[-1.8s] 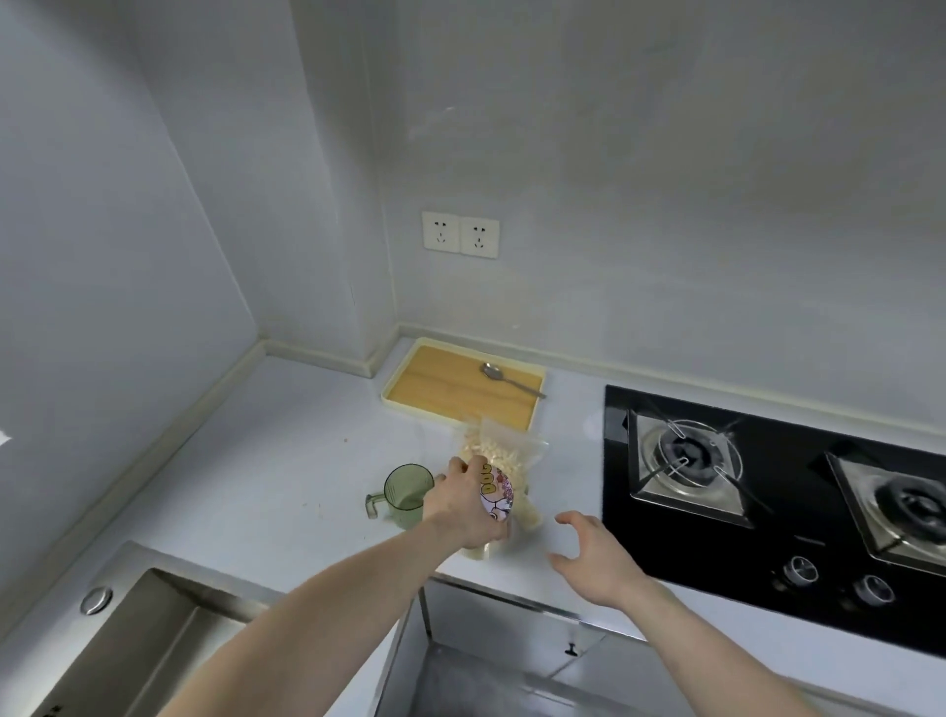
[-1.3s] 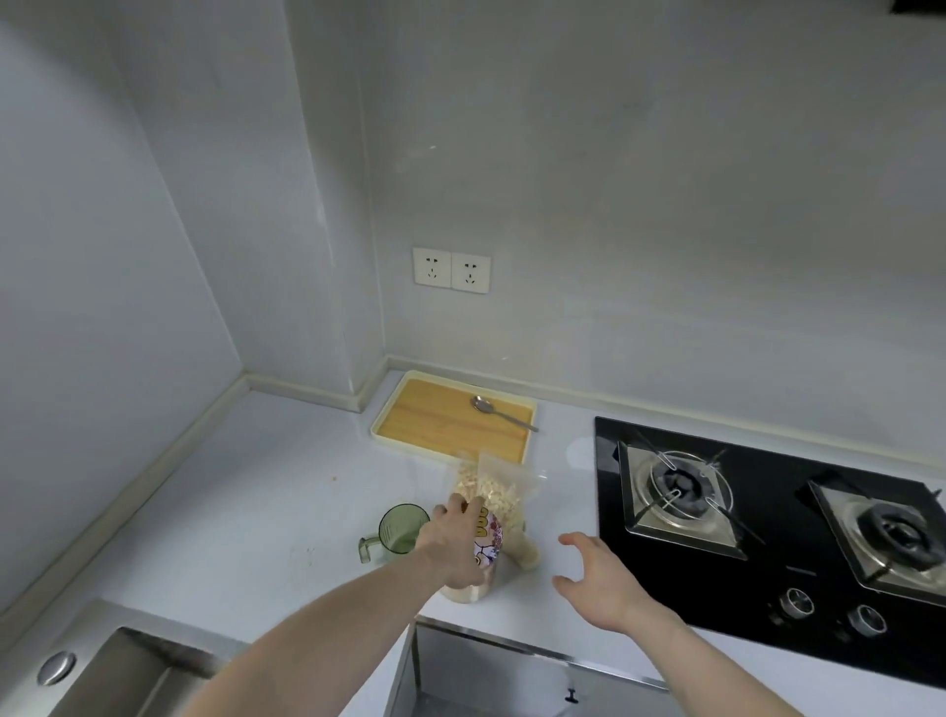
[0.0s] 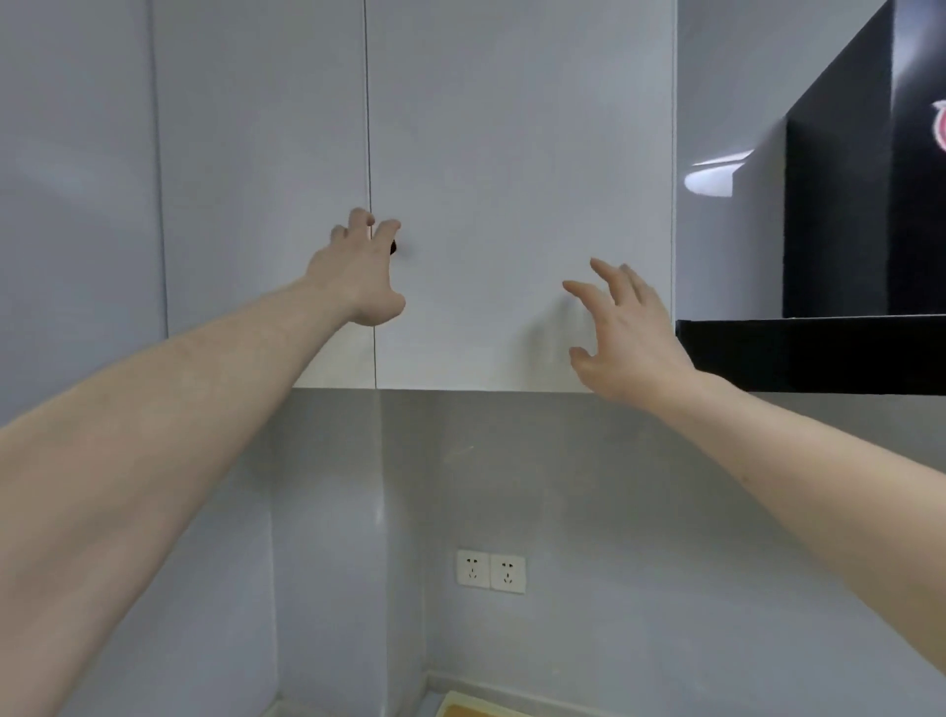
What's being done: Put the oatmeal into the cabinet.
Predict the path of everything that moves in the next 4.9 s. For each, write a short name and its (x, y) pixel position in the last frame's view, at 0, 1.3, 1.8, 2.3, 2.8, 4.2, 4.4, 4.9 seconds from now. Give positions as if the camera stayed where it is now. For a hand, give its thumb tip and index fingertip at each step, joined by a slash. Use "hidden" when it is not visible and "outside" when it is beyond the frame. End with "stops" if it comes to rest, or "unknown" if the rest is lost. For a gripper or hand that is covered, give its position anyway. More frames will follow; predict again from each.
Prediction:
white cabinet door with black knob: (520, 192) (494, 135) (509, 55) outside outside hidden hidden hidden
left hand: (386, 299)/(389, 231) (343, 254)/(354, 222) (346, 180)/(371, 131) outside (932, 341)/outside outside outside outside
right hand: (580, 348)/(573, 281) (546, 391)/(581, 295) (573, 409)/(574, 276) (772, 457)/(776, 234) outside outside outside outside

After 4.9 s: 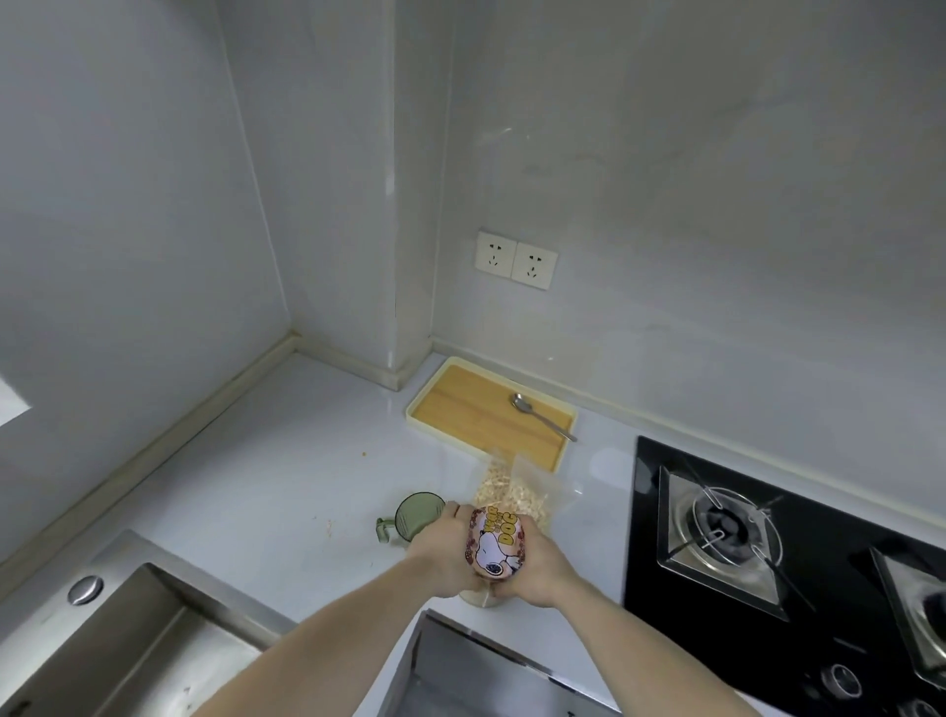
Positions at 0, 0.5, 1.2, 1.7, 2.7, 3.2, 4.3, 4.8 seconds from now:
oatmeal jar with cartoon lid: (492, 554) (518, 537) (517, 211) outside outside outside outside outside
left hand: (491, 587)/(477, 518) (520, 575)/(511, 498) (525, 186)/(512, 68) outside outside outside outside outside
right hand: (487, 598)/(504, 529) (521, 590)/(529, 507) (534, 210)/(567, 88) outside outside outside outside outside

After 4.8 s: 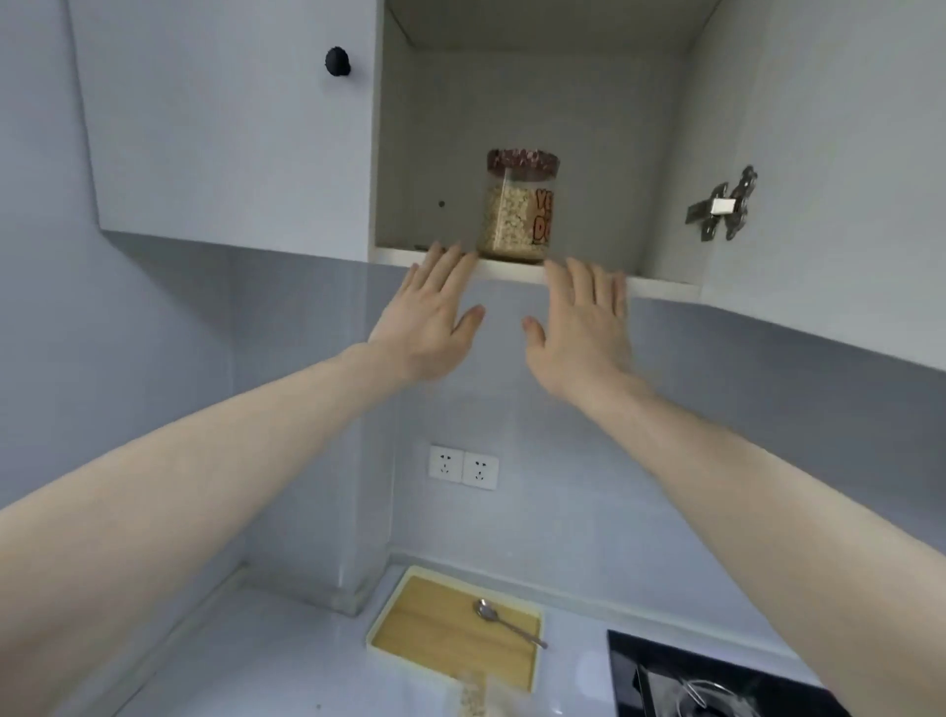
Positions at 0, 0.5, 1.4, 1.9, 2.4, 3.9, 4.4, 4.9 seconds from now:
clear zip bag of oatmeal: (510, 702) (510, 702) outside (485, 712) (489, 560) (577, 177) (539, 201) (546, 206)
left hand: (477, 305)/(469, 256) outside/(429, 668) outside (461, 655)/(476, 613) (482, 453)/(470, 467) (564, 215)/(539, 210) (521, 219)/(510, 215) (525, 221)/(513, 221)
right hand: (533, 318)/(556, 267) outside/(525, 658) outside (517, 635)/(510, 643) (525, 449)/(526, 455) (621, 93)/(608, 101) (567, 167)/(567, 158) (573, 191)/(605, 192)

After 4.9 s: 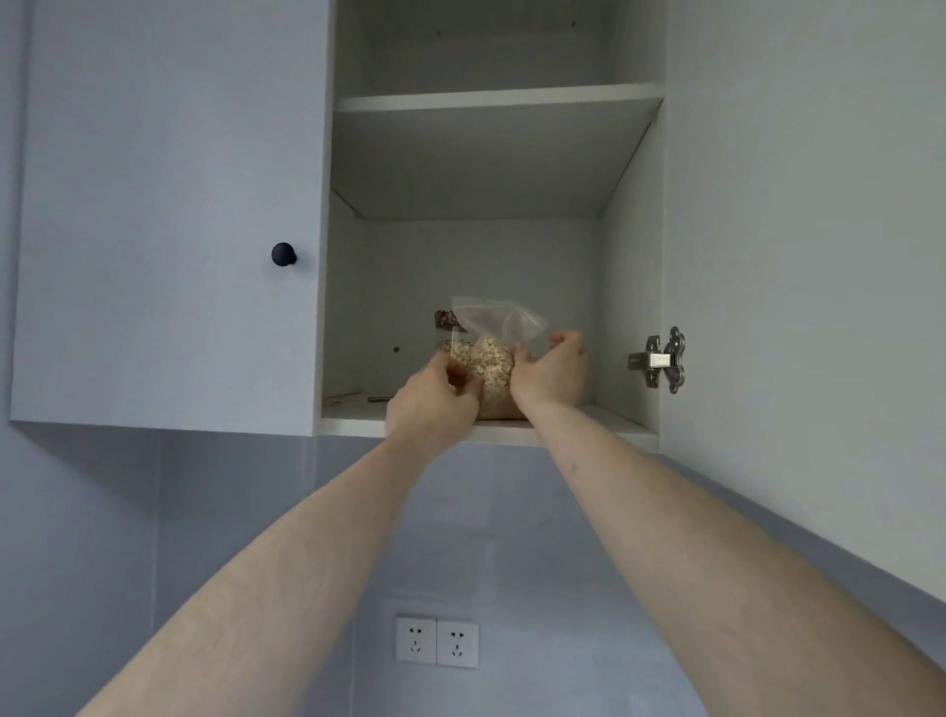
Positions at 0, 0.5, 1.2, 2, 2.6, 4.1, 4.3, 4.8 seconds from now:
left hand: (476, 376)/(464, 375) (479, 379)/(464, 384) (397, 630)/(405, 560) outside outside outside outside (412, 605)/(420, 606)
right hand: (519, 341)/(549, 339) (534, 371)/(538, 354) (496, 591)/(481, 556) outside outside outside outside (491, 621)/(493, 614)

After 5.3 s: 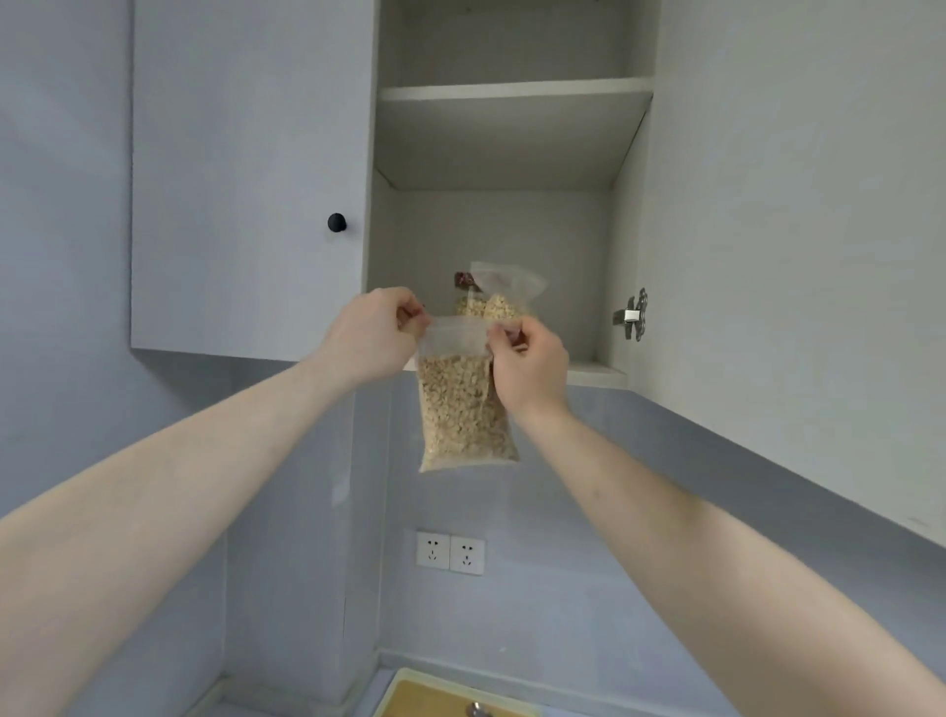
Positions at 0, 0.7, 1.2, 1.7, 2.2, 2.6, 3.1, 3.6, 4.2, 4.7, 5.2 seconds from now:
white cabinet door with black knob: (798, 237) (798, 237) (798, 237) (798, 237) (798, 237) (798, 237) (798, 237) (798, 237) (798, 237) (730, 50) (670, 36)
clear zip bag of oatmeal: (463, 396) (451, 330) (471, 276) (558, 285) (544, 320) (541, 313) (543, 317) (551, 320) (551, 320) hidden hidden
left hand: (422, 315)/(421, 323) (432, 261)/(434, 273) (446, 220)/(449, 225) (460, 317)/(456, 303) (484, 337)/(478, 338) (476, 339)/(474, 347) (467, 334)/(468, 347) (474, 396)/(473, 348) (513, 503)/(502, 439) outside (710, 258)/(694, 275)
right hand: (497, 327)/(492, 344) (493, 272)/(521, 277) (449, 307)/(474, 291) (572, 296)/(586, 297) (561, 300)/(581, 296) (524, 317)/(564, 287) (518, 343)/(575, 316) (517, 426)/(560, 365) (655, 620)/(616, 529) (908, 539)/(861, 418) (827, 424)/(825, 305)

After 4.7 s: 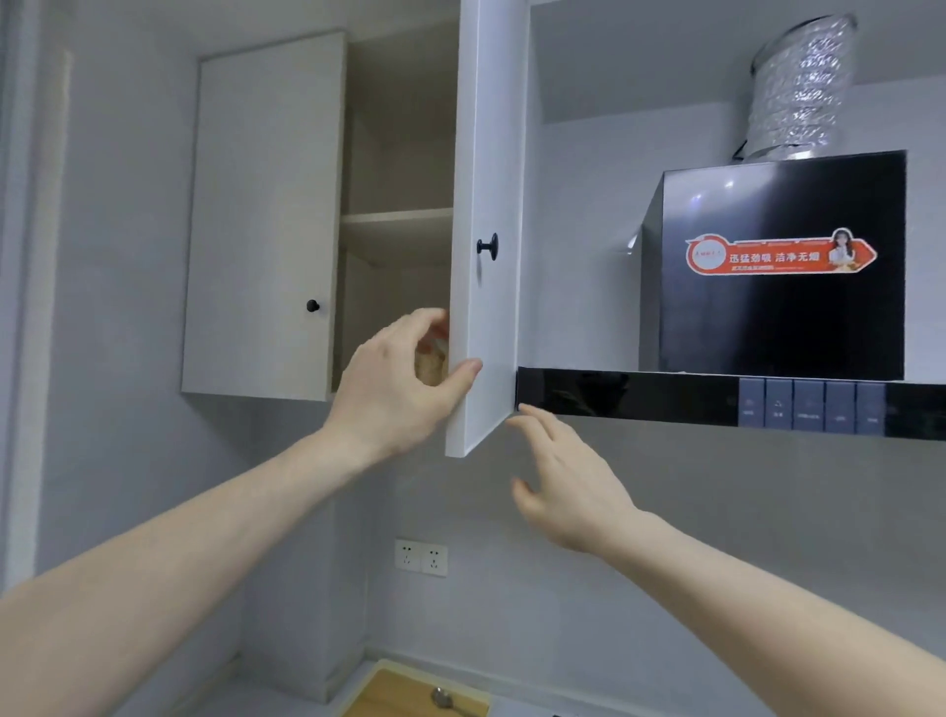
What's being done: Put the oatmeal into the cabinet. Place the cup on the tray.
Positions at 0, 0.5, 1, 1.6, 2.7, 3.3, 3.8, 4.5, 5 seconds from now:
white cabinet door with black knob: (489, 222) (446, 224) (410, 234) (418, 246) (426, 272) (422, 293) (422, 293) hidden hidden
left hand: (475, 360)/(457, 328) (375, 352)/(372, 358) (288, 353)/(282, 363) (290, 357)/(285, 371) (382, 400)/(362, 357) (378, 430)/(373, 381) (335, 623)/(361, 571) outside outside
right hand: (519, 474)/(510, 417) (502, 421)/(507, 361) (458, 400)/(461, 349) (446, 389)/(470, 346) (450, 401)/(477, 359) (445, 408)/(473, 364) (387, 584)/(402, 527) outside outside

